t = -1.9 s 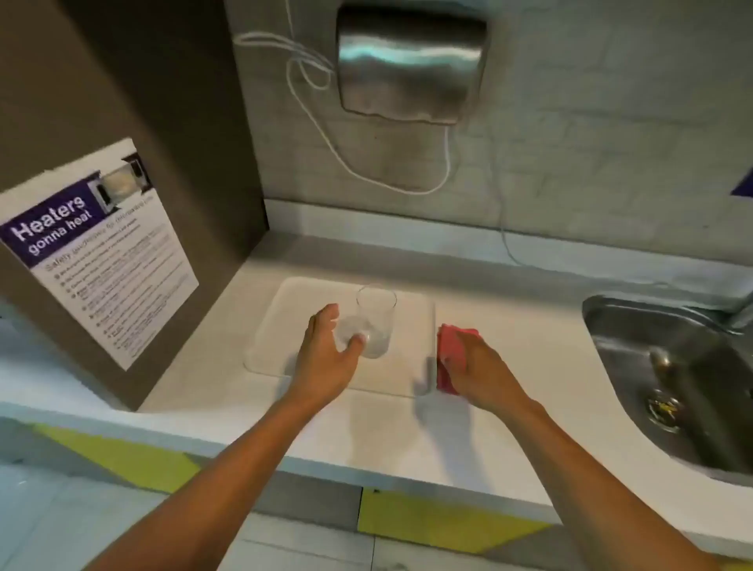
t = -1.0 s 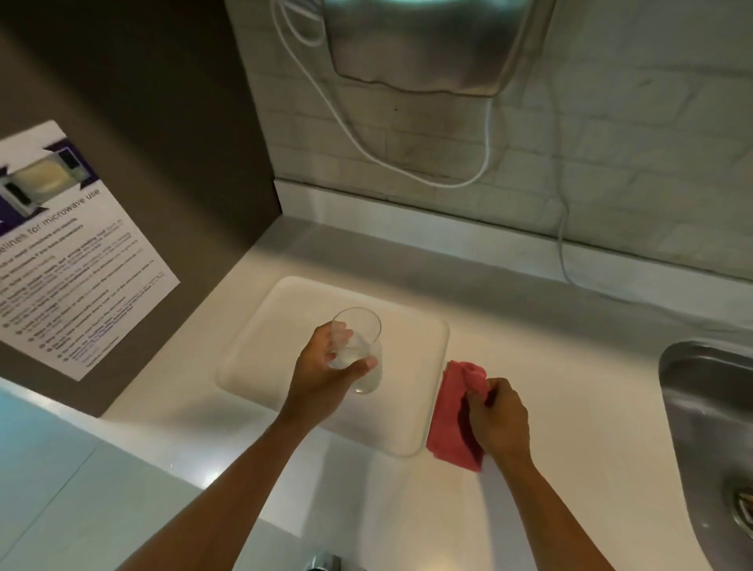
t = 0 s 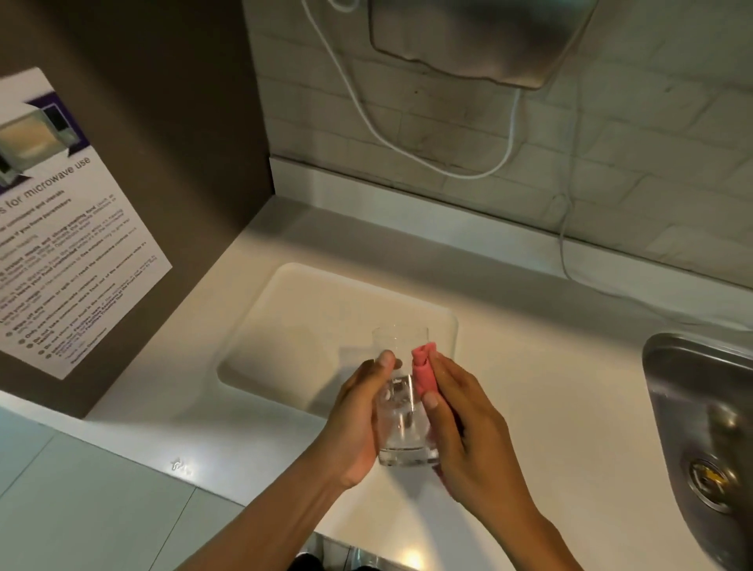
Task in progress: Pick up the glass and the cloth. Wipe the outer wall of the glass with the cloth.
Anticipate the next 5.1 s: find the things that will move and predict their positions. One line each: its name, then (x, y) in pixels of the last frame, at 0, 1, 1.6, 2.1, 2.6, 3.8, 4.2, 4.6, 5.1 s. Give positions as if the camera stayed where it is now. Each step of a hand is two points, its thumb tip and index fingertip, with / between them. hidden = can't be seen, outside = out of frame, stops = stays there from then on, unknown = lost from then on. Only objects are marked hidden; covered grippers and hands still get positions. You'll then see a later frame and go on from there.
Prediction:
clear drinking glass: (405, 398) (403, 407) (382, 395) (387, 397) (377, 391) (368, 390) (369, 397) (365, 407) (374, 419)
pink cloth: (425, 374) (422, 370) (402, 391) (401, 367) (395, 408) (388, 428) (393, 428) (385, 416) (389, 395)
left hand: (389, 356)/(406, 364) (393, 361)/(424, 374) (365, 352)/(406, 368) (374, 355)/(408, 367) (358, 350)/(393, 368) (354, 355)/(383, 372) (357, 360)/(386, 377) (374, 368)/(390, 384) (361, 371)/(388, 383)
right hand: (433, 389)/(424, 349) (430, 386)/(422, 342) (403, 423)/(393, 369) (409, 391)/(400, 341) (399, 438)/(391, 382) (383, 462)/(376, 398) (394, 453)/(385, 399) (389, 449)/(380, 384) (398, 415)/(386, 361)

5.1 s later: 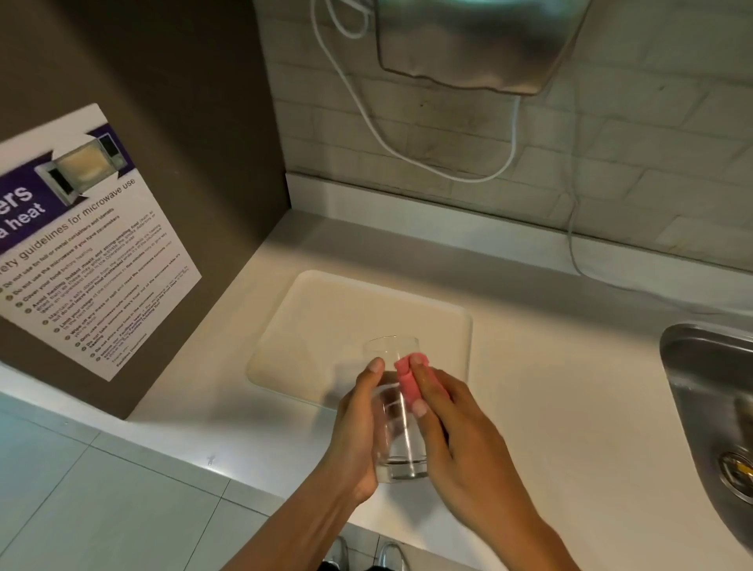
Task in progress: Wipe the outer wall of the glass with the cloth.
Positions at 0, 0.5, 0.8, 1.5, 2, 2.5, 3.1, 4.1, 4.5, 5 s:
clear drinking glass: (397, 409) (399, 410) (399, 405) (389, 388) (375, 383) (380, 395) (382, 399) (413, 414) (410, 429) (395, 405)
pink cloth: (412, 379) (412, 349) (413, 348) (404, 363) (397, 404) (398, 390) (398, 403) (420, 351) (415, 363) (409, 363)
left hand: (383, 362)/(408, 376) (382, 356)/(414, 371) (386, 356)/(422, 367) (371, 342)/(408, 363) (355, 341)/(387, 365) (359, 351)/(396, 376) (363, 353)/(400, 377) (382, 363)/(404, 376) (389, 369)/(411, 390) (369, 351)/(415, 369)
right hand: (421, 397)/(407, 349) (418, 373)/(406, 329) (425, 366)/(413, 324) (415, 385)/(403, 341) (398, 432)/(386, 383) (410, 407)/(397, 364) (409, 420)/(394, 374) (429, 374)/(418, 331) (428, 373)/(409, 341) (412, 391)/(405, 339)

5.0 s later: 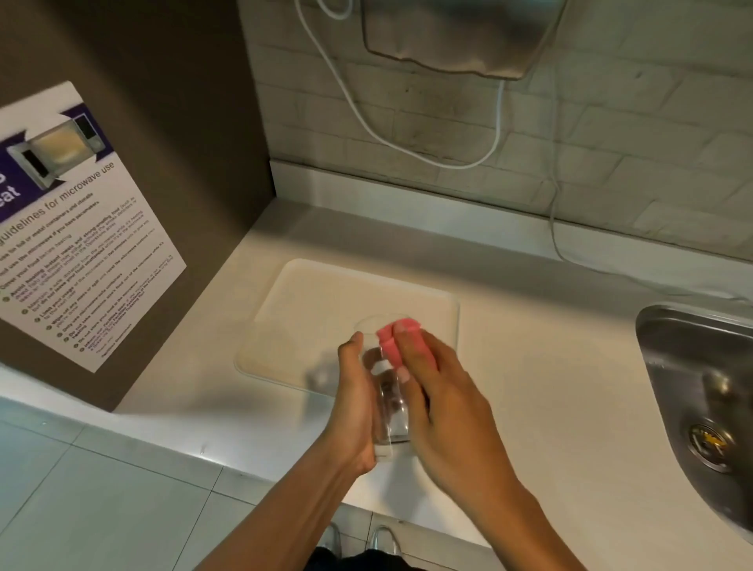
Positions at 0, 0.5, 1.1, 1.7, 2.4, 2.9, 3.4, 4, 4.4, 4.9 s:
clear drinking glass: (387, 386) (391, 394) (381, 377) (389, 377) (393, 386) (388, 382) (400, 393) (388, 395) (386, 392) (391, 408)
pink cloth: (401, 343) (407, 365) (398, 356) (409, 366) (405, 351) (400, 357) (417, 363) (408, 375) (404, 363) (405, 340)
left hand: (360, 334)/(405, 351) (354, 341)/(398, 359) (351, 325)/(397, 345) (354, 326)/(403, 350) (361, 332)/(410, 351) (359, 335)/(406, 352) (382, 332)/(404, 357) (355, 335)/(400, 360) (352, 335)/(398, 350) (358, 343)/(407, 353)
right hand: (404, 369)/(397, 320) (417, 384)/(404, 338) (406, 383)/(391, 333) (420, 382)/(408, 340) (417, 367)/(403, 327) (408, 380)/(391, 333) (423, 386)/(410, 343) (409, 394)/(398, 351) (406, 387)/(394, 340) (414, 355)/(400, 317)

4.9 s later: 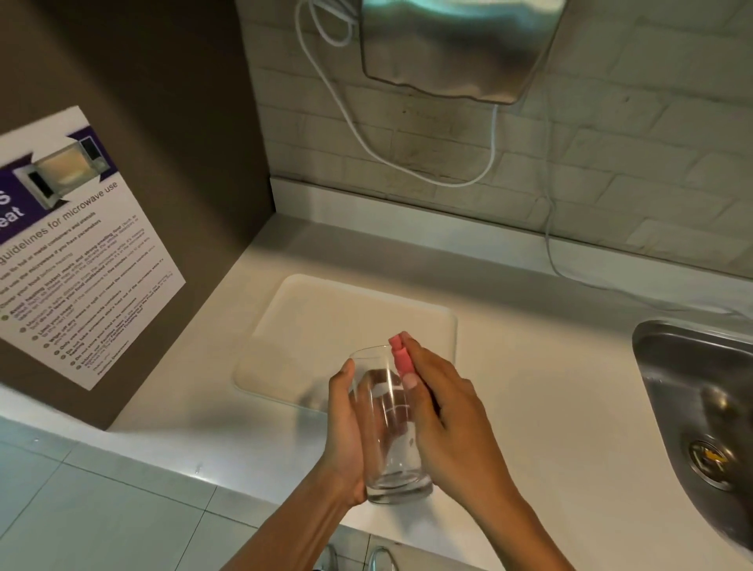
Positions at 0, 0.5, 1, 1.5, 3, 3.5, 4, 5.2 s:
clear drinking glass: (388, 426) (372, 399) (372, 403) (365, 395) (381, 416) (382, 422) (374, 414) (385, 408)
pink cloth: (402, 358) (386, 379) (388, 393) (386, 415) (380, 358) (401, 378) (392, 384) (402, 354)
left hand: (356, 360)/(404, 370) (339, 346)/(387, 359) (336, 352)/(387, 372) (330, 347)/(377, 372) (335, 351)/(386, 369) (361, 351)/(383, 377) (344, 346)/(384, 374) (352, 341)/(391, 363)
right hand: (412, 374)/(397, 335) (393, 406)/(386, 356) (403, 407)/(386, 367) (387, 440)/(374, 391) (394, 370)/(380, 337) (406, 376)/(390, 345) (402, 392)/(385, 357) (411, 368)/(399, 335)

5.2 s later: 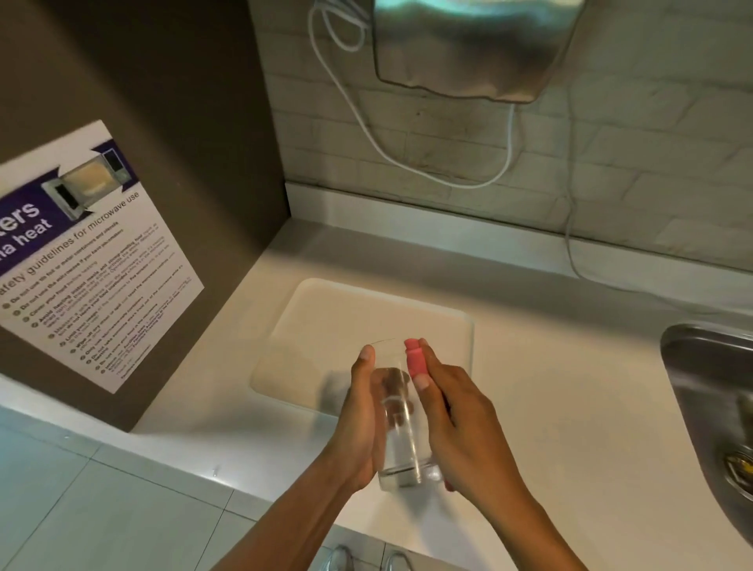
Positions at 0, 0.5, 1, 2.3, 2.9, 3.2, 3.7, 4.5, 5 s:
clear drinking glass: (400, 416) (388, 396) (398, 409) (376, 395) (381, 389) (393, 411) (391, 408) (367, 385) (377, 397)
pink cloth: (416, 361) (400, 391) (407, 366) (403, 408) (401, 407) (405, 379) (398, 350) (393, 406) (394, 380)
left hand: (367, 347)/(405, 368) (360, 333)/(394, 360) (373, 340)/(407, 365) (342, 336)/(381, 364) (343, 328)/(383, 356) (372, 344)/(400, 369) (364, 342)/(409, 365) (333, 330)/(382, 354) (344, 340)/(393, 368)
right hand: (426, 376)/(413, 342) (411, 410)/(399, 363) (416, 383)/(405, 341) (413, 424)/(391, 387) (408, 428)/(392, 388) (412, 391)/(399, 351) (404, 365)/(391, 325) (391, 438)/(375, 382) (401, 386)/(380, 359)

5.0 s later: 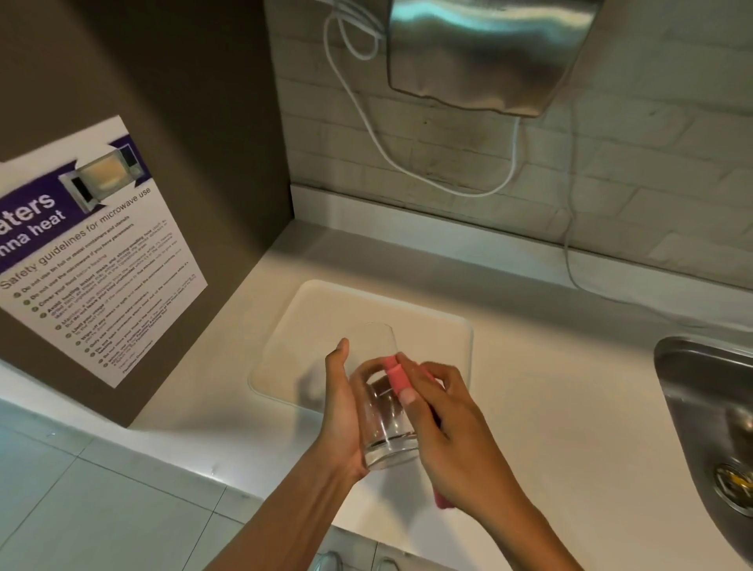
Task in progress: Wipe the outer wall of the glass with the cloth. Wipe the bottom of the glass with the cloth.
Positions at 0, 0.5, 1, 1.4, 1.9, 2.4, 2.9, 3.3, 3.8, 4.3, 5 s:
clear drinking glass: (380, 398) (383, 385) (387, 391) (396, 394) (393, 382) (390, 369) (392, 379) (393, 379) (395, 388) (392, 394) (396, 385)
pink cloth: (400, 380) (409, 386) (423, 408) (415, 384) (411, 379) (410, 376) (416, 371) (426, 401) (431, 391) (418, 398) (423, 381)
left hand: (349, 341)/(396, 370) (352, 329)/(400, 361) (364, 341)/(415, 363) (372, 340)/(422, 354) (369, 336)/(420, 352) (362, 335)/(421, 350) (365, 345)/(416, 356) (359, 337)/(419, 354) (361, 346)/(420, 354) (366, 343)/(408, 358) (374, 341)/(424, 364)
right hand: (408, 387)/(387, 360) (423, 393)/(397, 365) (427, 409)/(428, 356) (422, 398)/(413, 345) (418, 404)/(406, 353) (404, 408)/(393, 359) (407, 397)/(392, 351) (431, 396)/(426, 346) (437, 365)/(420, 329) (412, 395)/(388, 356) (419, 389)/(413, 341)

